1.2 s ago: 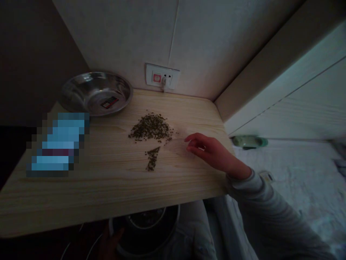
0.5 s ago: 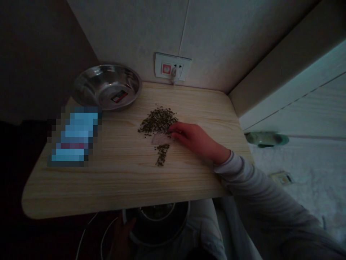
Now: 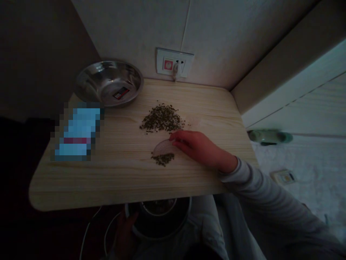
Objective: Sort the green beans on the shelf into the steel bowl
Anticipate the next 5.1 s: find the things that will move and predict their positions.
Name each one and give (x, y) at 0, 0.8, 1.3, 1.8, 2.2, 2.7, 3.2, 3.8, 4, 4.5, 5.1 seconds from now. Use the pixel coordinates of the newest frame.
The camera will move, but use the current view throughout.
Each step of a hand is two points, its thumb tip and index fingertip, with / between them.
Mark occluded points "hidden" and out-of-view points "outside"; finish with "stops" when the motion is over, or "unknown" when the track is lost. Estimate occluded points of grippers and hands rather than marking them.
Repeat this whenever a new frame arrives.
clear plastic scraper: (164, 148) (154, 148) (187, 160) (174, 185) (172, 178) (160, 167) (162, 165) (160, 166) (161, 164) (159, 164) (158, 164)
small bunch of green mung beans: (163, 159) (164, 163) (164, 163) (164, 163) (164, 164) (163, 164) (164, 163) (162, 164) (163, 164) (160, 164) (159, 165)
left hand: (136, 215)/(133, 213) (136, 210)/(137, 211) (135, 212)/(137, 211) (137, 222)/(132, 218) (137, 222)/(132, 215) (134, 219)/(132, 215) (134, 218)/(129, 216) (134, 219)/(129, 217) (132, 215)/(131, 216) (130, 211)/(132, 206) (134, 217)/(129, 217)
right hand: (175, 143)/(168, 141) (164, 144)/(157, 142) (202, 162)/(196, 158) (187, 192)/(183, 185) (180, 187)/(177, 177) (170, 177)/(169, 168) (170, 176)/(172, 168) (165, 176)/(168, 171) (166, 174)/(170, 170) (164, 174)/(167, 169) (164, 171)/(166, 165)

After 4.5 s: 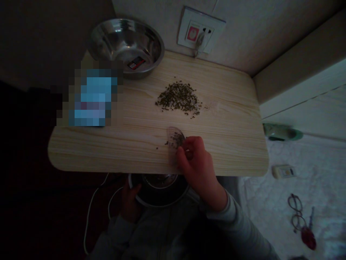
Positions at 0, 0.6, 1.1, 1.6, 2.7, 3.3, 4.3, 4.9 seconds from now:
clear plastic scraper: (174, 141) (173, 140) (154, 149) (177, 160) (182, 136) (182, 140) (191, 150) (194, 147)
steel bowl: (159, 187) (160, 188) (153, 189) (161, 189) (171, 187) stops
left hand: (139, 182)/(140, 179) (143, 188)/(138, 187) (132, 189)/(131, 184) (140, 183)/(141, 181) (152, 177)/(152, 177) (151, 177)/(150, 174) (151, 178)/(151, 177) (152, 177)/(151, 180)
right hand: (179, 150)/(182, 145) (179, 148)/(181, 142) (168, 150)/(162, 144) (192, 160)/(182, 155) (196, 137)/(188, 130) (195, 143)/(187, 136) (205, 156)/(199, 148) (206, 152)/(201, 144)

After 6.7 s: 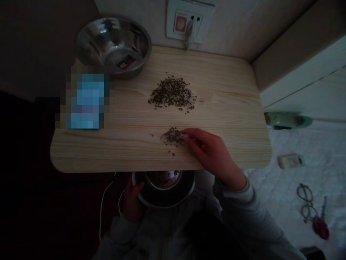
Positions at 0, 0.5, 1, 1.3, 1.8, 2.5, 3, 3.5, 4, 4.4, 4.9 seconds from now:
clear plastic scraper: (173, 138) (175, 136) (175, 138) (174, 139) (172, 139) (160, 135) (155, 149) (152, 172) (197, 135) (192, 144) (197, 149)
steel bowl: (164, 186) (164, 186) (165, 186) (165, 186) (164, 186) (157, 186) (156, 186) (157, 187) (168, 189) stops
left hand: (144, 180)/(144, 172) (145, 181)/(144, 174) (145, 182)/(145, 176) (146, 183)/(145, 179) (142, 180)/(144, 173) (138, 186)/(134, 183) (135, 176)/(137, 172) (136, 176)/(138, 179) (146, 179)/(145, 180) (146, 178)/(146, 172) (148, 187)/(143, 183)
right hand: (188, 140)/(180, 134) (189, 139)/(183, 132) (185, 146)/(182, 137) (184, 147)/(181, 138) (181, 147)/(181, 138) (173, 139)/(169, 131) (168, 147)/(161, 141) (164, 169)/(156, 165) (211, 140)/(207, 131) (205, 147)/(200, 140) (212, 153)/(206, 146)

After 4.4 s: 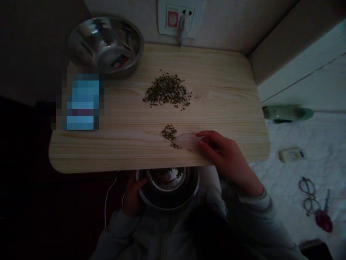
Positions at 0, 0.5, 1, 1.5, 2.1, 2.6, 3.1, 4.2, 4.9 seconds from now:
clear plastic scraper: (188, 141) (193, 145) (196, 154) (185, 161) (175, 160) (162, 147) (159, 164) (183, 147) (185, 157)
steel bowl: (168, 186) (168, 185) (169, 185) (168, 185) (165, 185) (158, 183) (156, 183) (168, 184) (168, 184)
left hand: (145, 177)/(145, 171) (147, 185)/(142, 181) (147, 183)/(142, 181) (145, 178)/(145, 174) (145, 180)/(142, 179) (137, 177)/(135, 177) (137, 180)/(132, 179) (147, 175)/(148, 172) (146, 175)/(147, 172)
right hand: (201, 144)/(196, 137) (208, 149)/(202, 143) (209, 158)/(203, 152) (201, 163)/(194, 157) (191, 163)/(184, 157) (175, 153)/(171, 145) (177, 166)/(169, 160) (197, 151)/(191, 145) (200, 160)/(194, 154)

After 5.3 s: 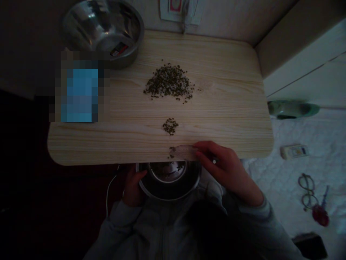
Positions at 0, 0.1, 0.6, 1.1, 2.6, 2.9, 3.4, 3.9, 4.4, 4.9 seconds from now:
clear plastic scraper: (183, 152) (183, 152) (180, 157) (180, 146) (188, 148) (187, 149) (184, 151) (189, 147) (187, 149) (185, 150)
right hand: (199, 155)/(192, 149) (198, 155)/(192, 150) (197, 160)/(190, 154) (194, 150)/(188, 143) (202, 152)/(197, 145) (203, 153)/(197, 146) (200, 155)/(193, 148) (203, 152)/(198, 145) (201, 155)/(196, 147) (199, 157)/(194, 148)

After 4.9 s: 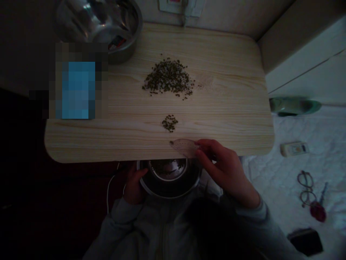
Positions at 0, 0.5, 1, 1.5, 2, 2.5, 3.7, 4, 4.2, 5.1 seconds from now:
clear plastic scraper: (184, 147) (191, 143) (187, 145) (192, 145) (193, 146) (196, 140) (191, 145) (185, 151) (186, 152) (187, 141)
right hand: (199, 154)/(194, 145) (205, 150)/(201, 142) (202, 153)/(198, 144) (206, 151)/(202, 143) (208, 153)/(204, 144) (211, 145)/(208, 137) (207, 150)/(201, 143) (202, 155)/(195, 149) (202, 156)/(195, 149) (200, 145)/(196, 138)

